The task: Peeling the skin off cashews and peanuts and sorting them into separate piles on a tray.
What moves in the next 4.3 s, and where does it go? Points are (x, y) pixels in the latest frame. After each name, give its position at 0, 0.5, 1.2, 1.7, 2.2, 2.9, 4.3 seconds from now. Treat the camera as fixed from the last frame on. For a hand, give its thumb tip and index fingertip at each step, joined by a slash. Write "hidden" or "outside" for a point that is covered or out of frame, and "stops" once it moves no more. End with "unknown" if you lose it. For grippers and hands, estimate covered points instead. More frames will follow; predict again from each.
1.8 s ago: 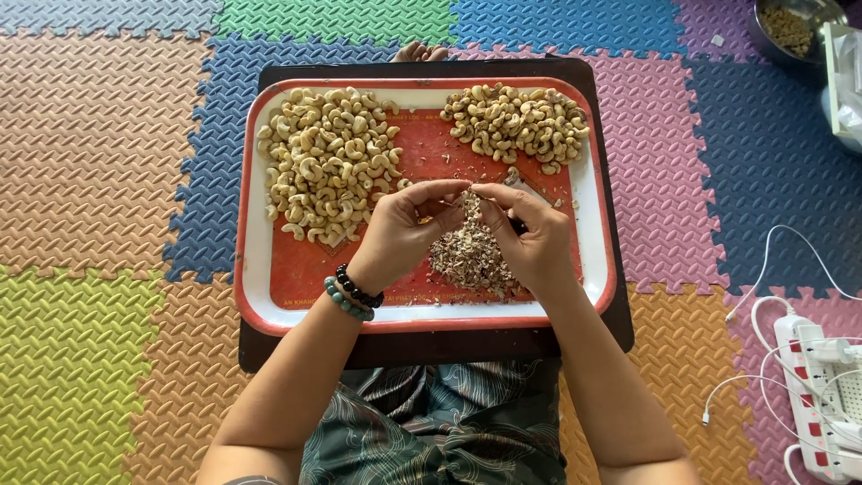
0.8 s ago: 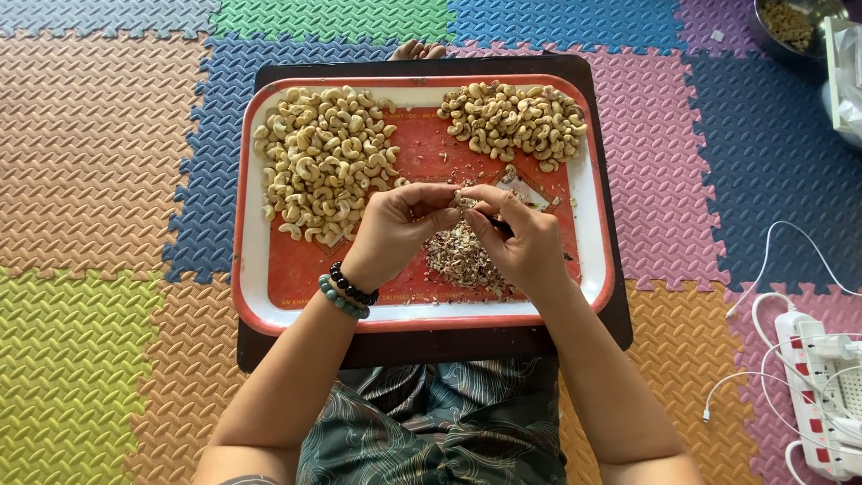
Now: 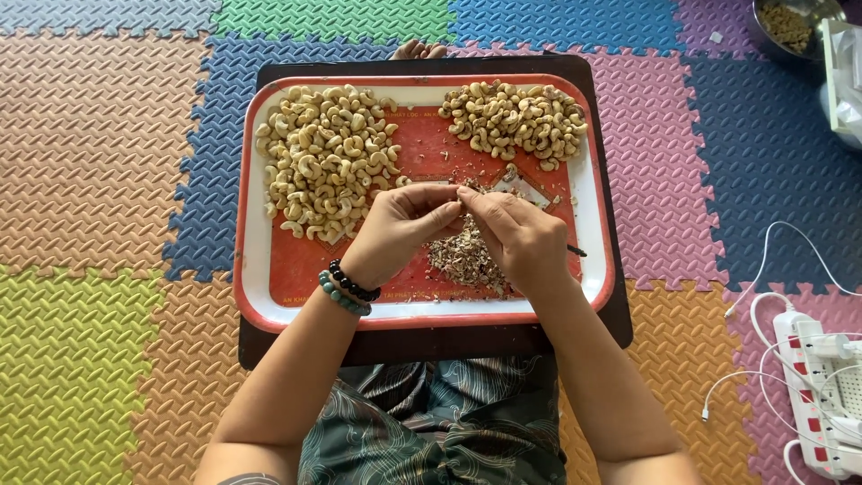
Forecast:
cashew nut: (461, 199) (452, 183) (456, 194) (460, 199) (457, 201) stops
small dark-handled peeling knife: (528, 229) (506, 223) (505, 224) (513, 220) (504, 225) stops
left hand: (457, 206)/(462, 189) (449, 190)/(452, 169) (454, 195)/(454, 186) stops

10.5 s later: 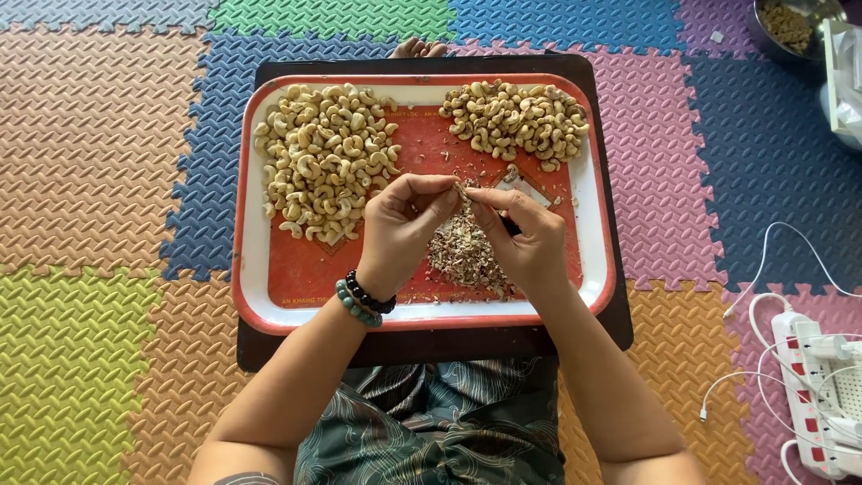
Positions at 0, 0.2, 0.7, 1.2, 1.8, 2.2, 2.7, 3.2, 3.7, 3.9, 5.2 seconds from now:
right hand: (466, 196)/(463, 188) (465, 202)/(462, 188) (466, 202)/(463, 187) (468, 200)/(466, 192) (462, 208)/(463, 193) (461, 204)/(462, 193) (462, 205)/(462, 194) (457, 207)/(458, 192) (477, 206)/(474, 177) (462, 213)/(460, 191) (469, 203)/(468, 194)

